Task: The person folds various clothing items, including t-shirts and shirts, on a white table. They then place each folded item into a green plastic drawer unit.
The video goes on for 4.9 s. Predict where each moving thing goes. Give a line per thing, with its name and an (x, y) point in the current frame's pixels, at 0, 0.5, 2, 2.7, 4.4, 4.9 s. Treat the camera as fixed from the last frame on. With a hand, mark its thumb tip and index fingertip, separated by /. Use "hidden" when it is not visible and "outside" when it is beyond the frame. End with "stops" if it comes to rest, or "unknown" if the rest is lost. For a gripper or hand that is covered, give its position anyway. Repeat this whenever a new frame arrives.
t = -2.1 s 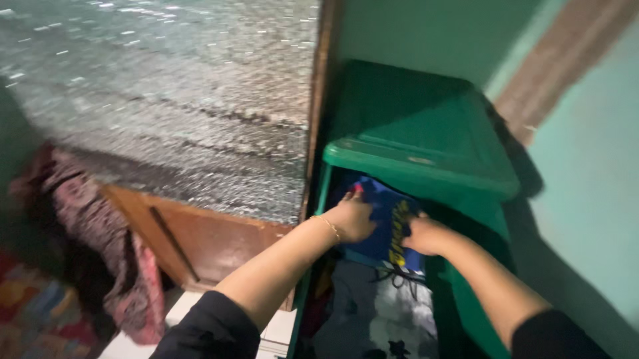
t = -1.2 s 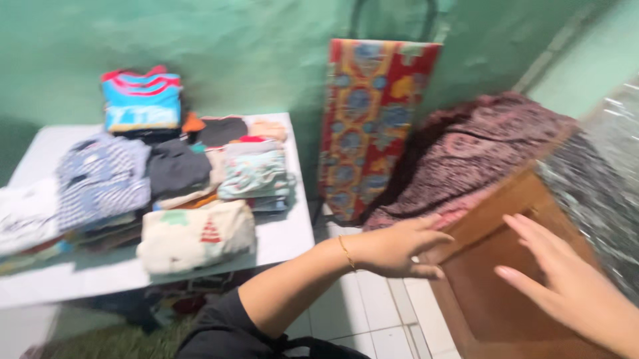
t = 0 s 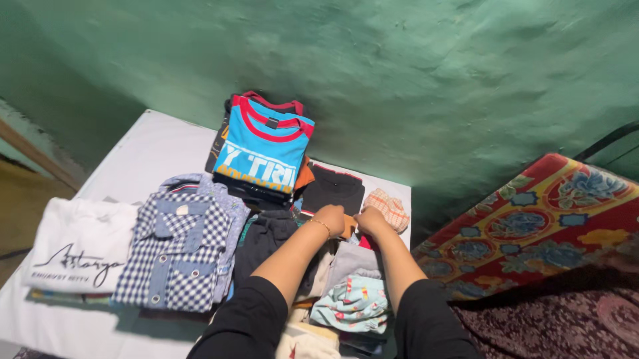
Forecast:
folded black shirt bundle with striped trim and tan patch: (333, 192) (335, 189) outside hidden hidden hidden
left hand: (342, 221)/(341, 213) (329, 217)/(328, 209) outside unknown
right hand: (352, 219)/(356, 217) (355, 207)/(352, 209) outside unknown

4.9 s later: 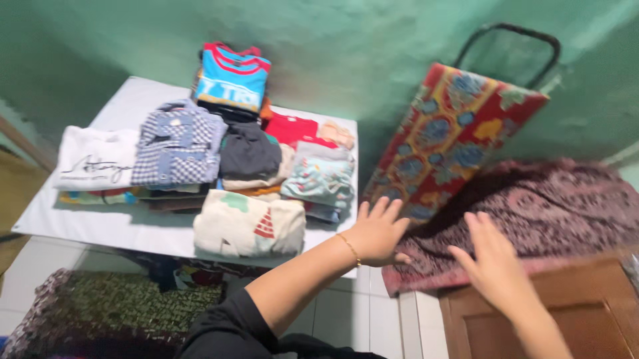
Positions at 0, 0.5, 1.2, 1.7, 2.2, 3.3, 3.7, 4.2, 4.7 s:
folded red shirt bundle: (293, 130) (293, 130) (293, 130) (283, 108) (340, 113) outside outside outside outside
left hand: (408, 264)/(406, 220) (314, 170)/(303, 152) (286, 146)/(287, 142) (294, 155)/(299, 153) (332, 106)/(354, 115) outside outside outside outside
right hand: (455, 252)/(473, 216) (339, 153)/(337, 143) (301, 168)/(311, 169) (305, 118)/(304, 119) (396, 134)/(385, 129) outside outside outside outside

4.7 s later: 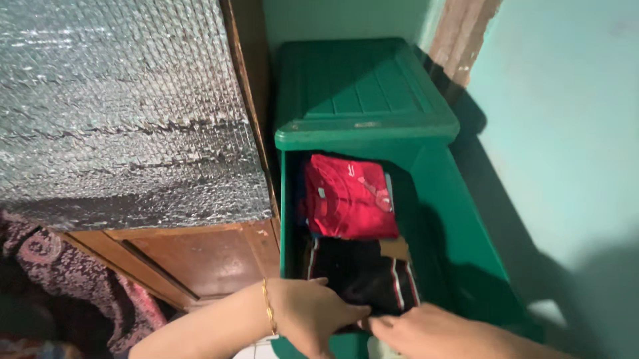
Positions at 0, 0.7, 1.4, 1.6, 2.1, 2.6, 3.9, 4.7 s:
green plastic drawer: (394, 254) (378, 170) (374, 182) stops
green plastic drawer: hidden (351, 217) (351, 217) (348, 230) (353, 250) (363, 284) hidden hidden
left hand: outside/(362, 302) (319, 196)/(330, 165) (325, 244)/(336, 221) (331, 279)/(338, 254) (323, 277)/(317, 249) (323, 334)/(325, 316) outside unknown
right hand: (395, 346)/(372, 325) (375, 181)/(379, 171) (359, 228)/(360, 225) (358, 261)/(351, 235) (360, 313)/(356, 288) (401, 345)/(400, 320) outside outside

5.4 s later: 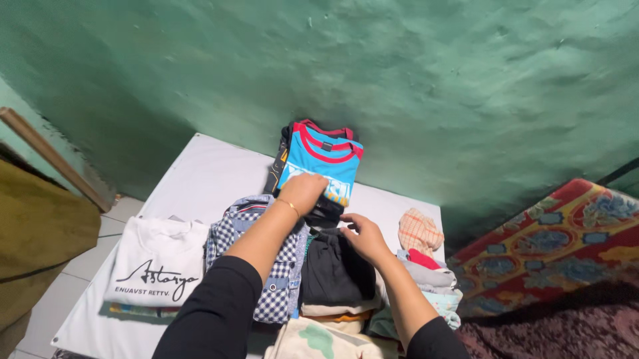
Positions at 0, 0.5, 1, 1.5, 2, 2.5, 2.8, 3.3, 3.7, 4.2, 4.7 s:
folded light blue t-shirt bundle with red collar: (321, 166) (323, 161) (324, 168) (317, 145) (351, 175) outside outside hidden outside outside outside
left hand: (319, 190)/(323, 184) (316, 178)/(317, 177) (318, 194)/(323, 182) (314, 170)/(314, 153) (300, 198)/(329, 192) outside outside outside outside outside outside
right hand: (343, 230)/(343, 216) (344, 204)/(338, 206) (342, 205)/(341, 203) (340, 183)/(333, 187) (375, 187)/(369, 178) outside outside unknown

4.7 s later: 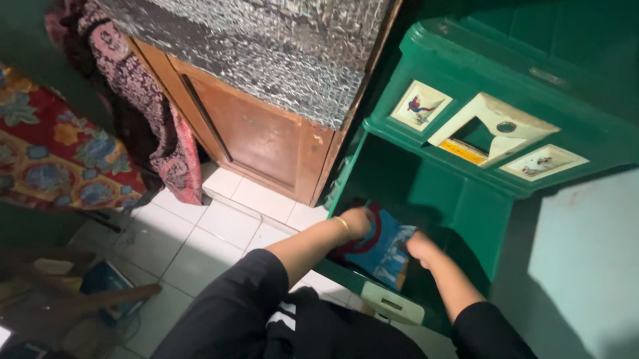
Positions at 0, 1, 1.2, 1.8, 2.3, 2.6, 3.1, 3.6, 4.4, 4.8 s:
folded light blue t-shirt bundle with red collar: (379, 244) (348, 255) stops
left hand: (369, 227)/(372, 229) (344, 252)/(358, 226) (249, 268)/(246, 231) outside outside outside outside outside outside outside
right hand: (395, 246)/(397, 234) (383, 228)/(395, 193) (314, 222)/(321, 176) outside outside outside outside outside outside outside

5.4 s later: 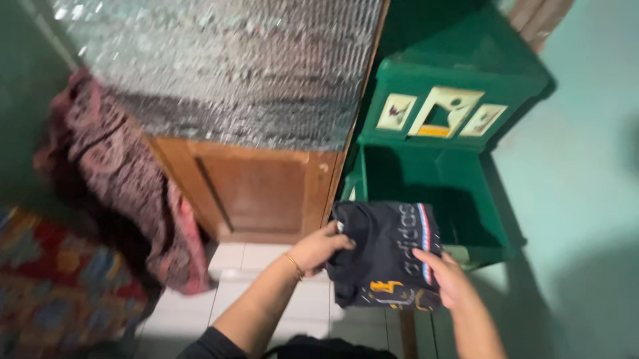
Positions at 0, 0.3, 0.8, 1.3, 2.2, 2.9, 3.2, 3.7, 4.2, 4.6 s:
folded black Adidas t-shirt bundle: (385, 253) (439, 217) (418, 183) (410, 185) hidden hidden hidden hidden hidden hidden
left hand: (352, 245)/(355, 228) (406, 211)/(406, 201) (394, 172)/(386, 166) (410, 198)/(403, 195) (292, 308)/(263, 279) outside outside outside outside unknown
right hand: (418, 255)/(411, 250) (470, 220)/(461, 214) (436, 178)/(434, 173) (425, 192)/(426, 181) (296, 266)/(278, 238) outside outside outside outside outside

